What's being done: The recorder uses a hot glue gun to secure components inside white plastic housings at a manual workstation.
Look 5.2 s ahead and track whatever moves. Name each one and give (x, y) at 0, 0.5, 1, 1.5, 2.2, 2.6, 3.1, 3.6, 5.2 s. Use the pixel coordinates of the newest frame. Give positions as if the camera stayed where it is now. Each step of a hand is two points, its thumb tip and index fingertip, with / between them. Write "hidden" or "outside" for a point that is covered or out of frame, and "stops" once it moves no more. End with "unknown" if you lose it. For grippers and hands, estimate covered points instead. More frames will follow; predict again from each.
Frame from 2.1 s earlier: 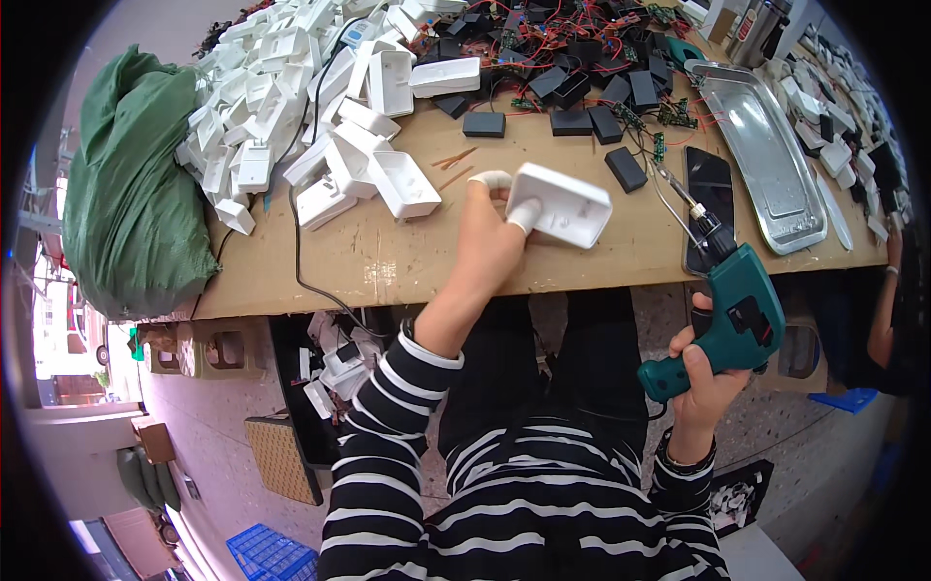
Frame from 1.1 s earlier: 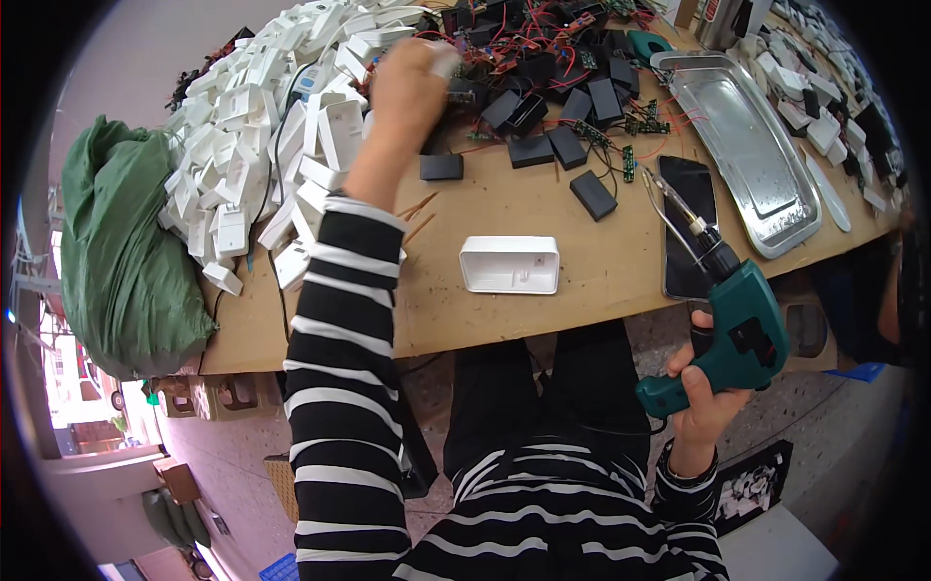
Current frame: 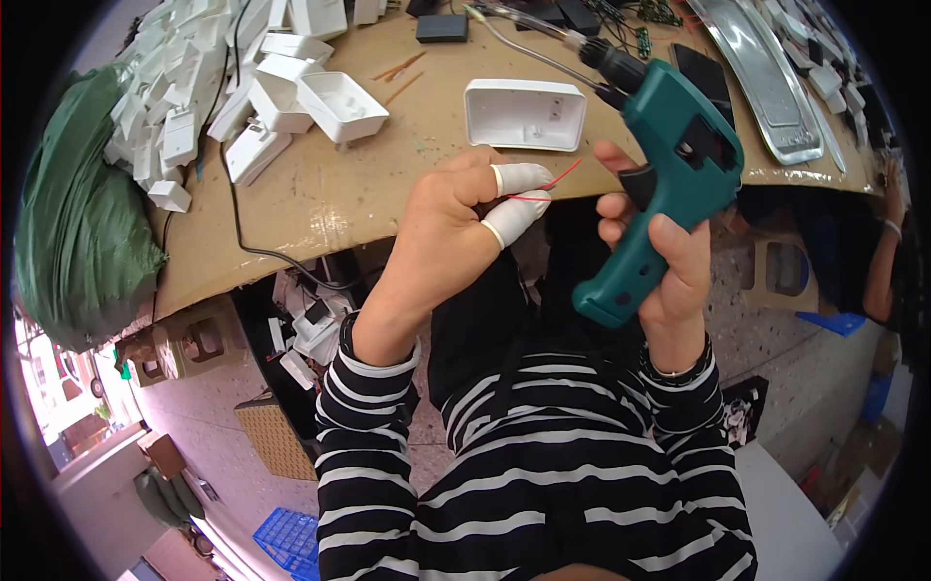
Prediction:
teal soldering gun: (679, 142) (666, 139) (728, 166) (729, 181) (662, 130) (669, 125) (734, 301) (704, 295) (699, 255)
left hand: (534, 203)/(541, 179) (543, 205)/(544, 185) (561, 222)/(565, 205) (575, 247)/(575, 231) (520, 162)/(524, 145) (546, 170)/(540, 151) (538, 142)/(530, 133) (539, 137)/(534, 128) (541, 138)/(536, 125)
right hand: (662, 215)/(646, 132) (650, 215)/(616, 151) (638, 229)/(685, 143) (629, 227)/(678, 157) (621, 175)/(638, 115) (631, 167)/(645, 114) (663, 347)/(707, 273) (639, 341)/(683, 269) (642, 314)/(671, 256)

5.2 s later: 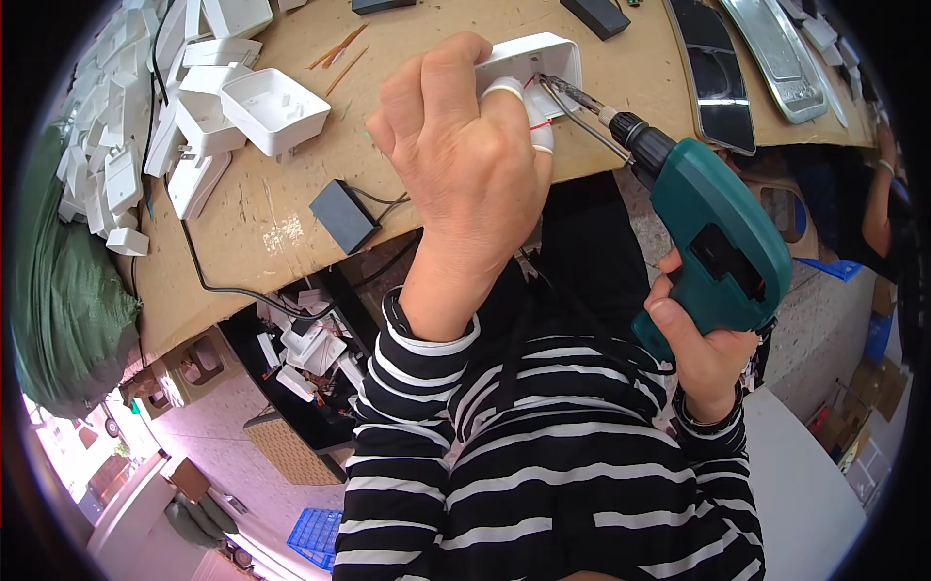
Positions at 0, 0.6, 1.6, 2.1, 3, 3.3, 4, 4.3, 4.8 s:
teal soldering gun: (719, 240) (719, 239) (722, 239) (738, 252) (771, 268) (751, 186) (684, 123) (682, 119) (685, 112)
left hand: (517, 109)/(510, 94) (518, 109)/(507, 98) (514, 111)/(504, 102) (516, 114)/(503, 107) (503, 156)/(505, 137) (505, 175)/(519, 151) (519, 181)/(533, 156) (533, 187)/(535, 169) (530, 187)/(535, 169)
right hand: (656, 311)/(686, 240) (654, 312)/(693, 229) (656, 314)/(700, 229) (670, 320)/(722, 228) (701, 328)/(757, 231) (655, 256)/(721, 155) (590, 192)/(611, 117) (593, 183)/(606, 139) (600, 183)/(622, 100)

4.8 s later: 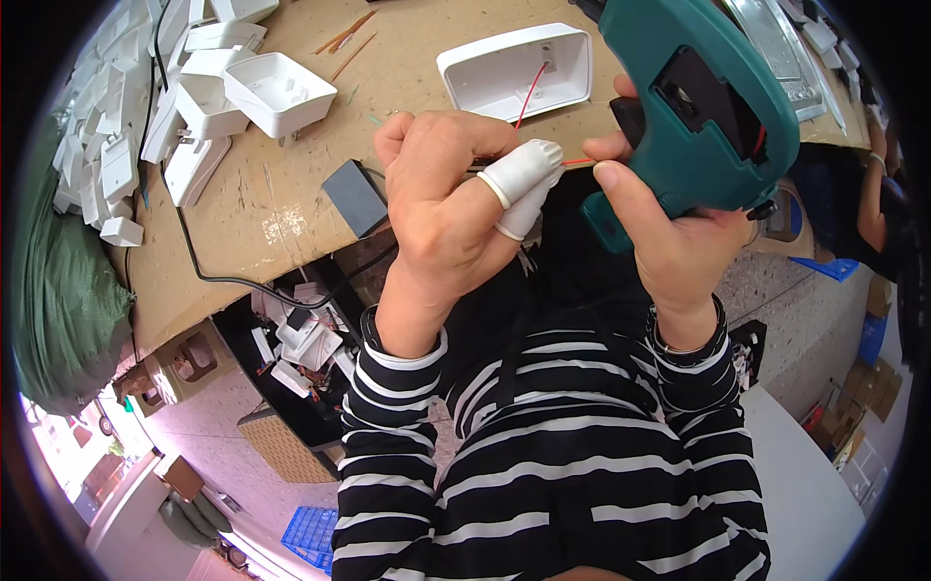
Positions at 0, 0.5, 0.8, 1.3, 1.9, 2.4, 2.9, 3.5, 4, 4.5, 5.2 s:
teal soldering gun: (695, 105) (690, 112) (770, 150) (783, 275) (744, 277) (725, 249) (720, 224) (718, 220) (716, 221) (721, 224) (722, 235)
left hand: (541, 173)/(548, 154) (542, 174)/(548, 155) (528, 148)/(529, 125) (520, 81)/(516, 70) (519, 76)/(513, 76) (520, 80)/(511, 76) unknown
right hand: (611, 171)/(636, 90) (608, 163)/(629, 112) (660, 178)/(715, 110) (706, 298)/(760, 231) (671, 316)/(701, 248) (658, 300)/(684, 227) (656, 283)/(682, 206) (657, 282)/(673, 227) (656, 285)/(671, 227) (657, 288)/(686, 213) (660, 294)/(689, 219)

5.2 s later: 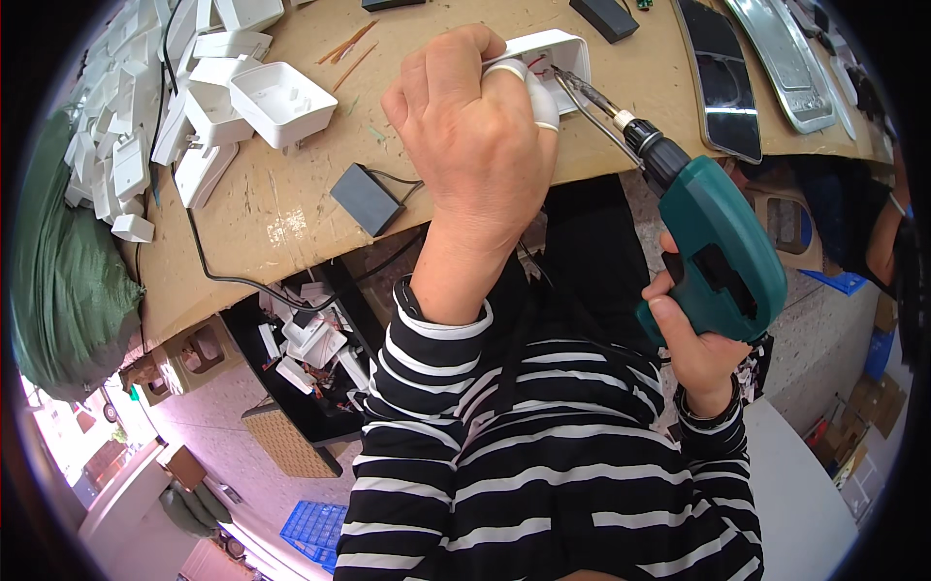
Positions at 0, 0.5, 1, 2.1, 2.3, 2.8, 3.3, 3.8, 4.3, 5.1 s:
teal soldering gun: (720, 250) (767, 278) (790, 287) (795, 271) (794, 252) (794, 254) (800, 226) (811, 230) (802, 244) (785, 215)
white plastic housing: (525, 76) (522, 71) (423, 90) hidden hidden hidden hidden hidden hidden hidden
black module with red wires: (367, 199) (361, 197) (315, 232) hidden hidden hidden hidden hidden hidden hidden
white plastic housing: (281, 103) (281, 103) (281, 103) (281, 106) (377, 84) (498, 76) stops
black module with red wires: hidden hidden hidden hidden hidden hidden hidden outside (242, 160) (239, 179)
left hand: (517, 83)/(509, 72) (528, 92)/(513, 68) (444, 157)/(348, 68) (275, 139)/(287, 116) (423, 133)/(409, 127) (516, 88)/(503, 64) outside (154, 12)/outside (251, 167)/(221, 157) (356, 123)/(356, 117)
right hand: (655, 307)/(686, 233) (693, 318)/(752, 241) (720, 319)/(779, 250) (728, 301)/(789, 237) (729, 285)/(782, 218) (731, 287)/(781, 223) (745, 255)/(788, 202) (745, 257)/(792, 195) (717, 287)/(791, 201) (701, 271)/(768, 174)

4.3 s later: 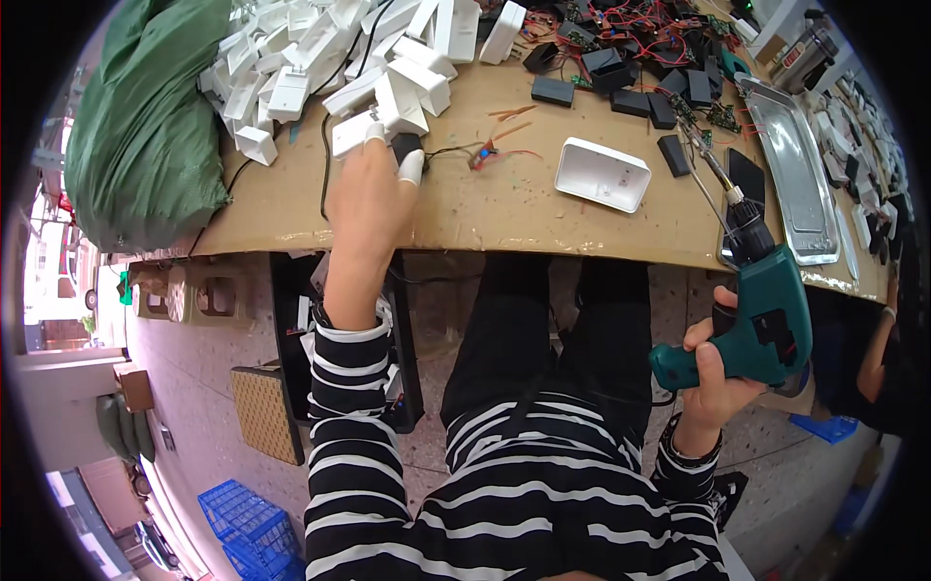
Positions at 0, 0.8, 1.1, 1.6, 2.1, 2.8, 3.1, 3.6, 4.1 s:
teal soldering gun: (767, 315) (756, 295) (755, 277) (763, 269) (746, 251) (701, 196) (702, 188) (711, 194) (742, 351)
black module with red wires: (407, 150) (396, 161) (393, 162) (392, 153) (415, 170) (454, 200) (465, 201) (472, 202) (478, 203)
left hand: (414, 158)/(391, 138) (498, 169)/(499, 166) (488, 178)/(491, 176) (480, 186)/(494, 177) (524, 196)/(534, 184) (579, 225)/(590, 207) (591, 227)/(597, 212) (596, 214)/(594, 210) (593, 209)/(595, 196)
right hand: (706, 340)/(762, 288) (696, 326)/(750, 270) (695, 312)/(741, 256) (705, 302)/(749, 248) (693, 284)/(733, 232) (669, 224)/(683, 183) (672, 217)/(685, 177) (676, 227)/(695, 183) (688, 375)/(735, 321)

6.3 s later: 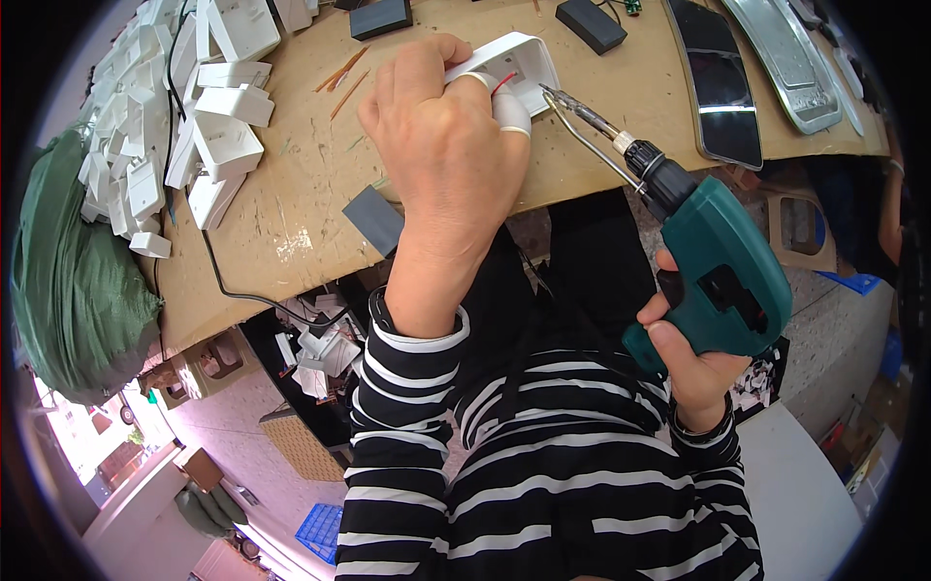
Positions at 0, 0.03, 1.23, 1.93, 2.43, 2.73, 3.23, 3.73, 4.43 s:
teal soldering gun: (723, 270) (723, 270) (713, 221) (711, 219) (715, 226) (722, 230) (791, 273) (790, 263) (785, 251)
left hand: (491, 102)/(480, 96) (491, 103)/(480, 96) (494, 106)/(484, 99) (497, 102)/(486, 94) (495, 96)/(484, 85) (499, 94)/(487, 82) (488, 103)/(476, 91) (498, 121)/(491, 103) (499, 112)/(494, 104)
right hand: (656, 325)/(709, 238) (655, 324)/(708, 238) (655, 291)/(692, 207) (656, 291)/(681, 226) (659, 295)/(691, 218) (665, 301)/(700, 220) (712, 325)/(776, 228) (714, 314)/(778, 219) (716, 306)/(773, 213)

